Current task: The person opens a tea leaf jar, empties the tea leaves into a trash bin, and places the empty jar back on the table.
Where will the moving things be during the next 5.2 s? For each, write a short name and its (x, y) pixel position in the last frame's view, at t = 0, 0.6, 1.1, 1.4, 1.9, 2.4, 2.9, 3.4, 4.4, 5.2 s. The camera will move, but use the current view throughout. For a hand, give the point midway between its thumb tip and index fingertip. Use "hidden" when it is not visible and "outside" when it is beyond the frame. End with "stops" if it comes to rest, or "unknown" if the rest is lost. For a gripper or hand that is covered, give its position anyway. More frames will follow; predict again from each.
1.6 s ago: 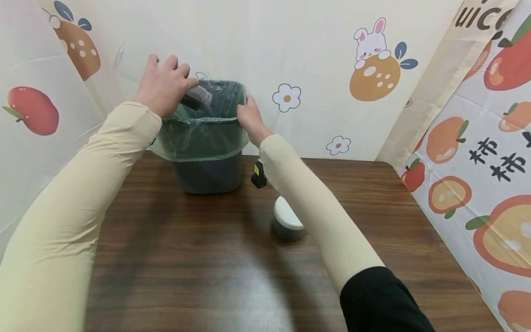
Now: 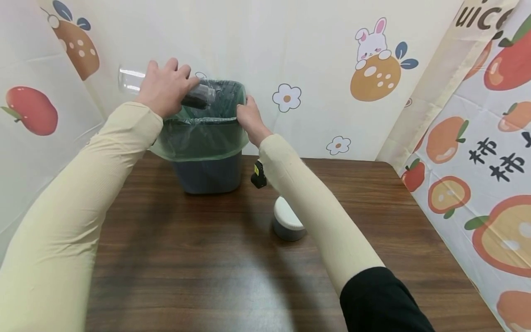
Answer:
clear plastic tea jar: (167, 88) (167, 79) (168, 85) (168, 82) (167, 80) (172, 78) (173, 78) (177, 71) (179, 69) (170, 82)

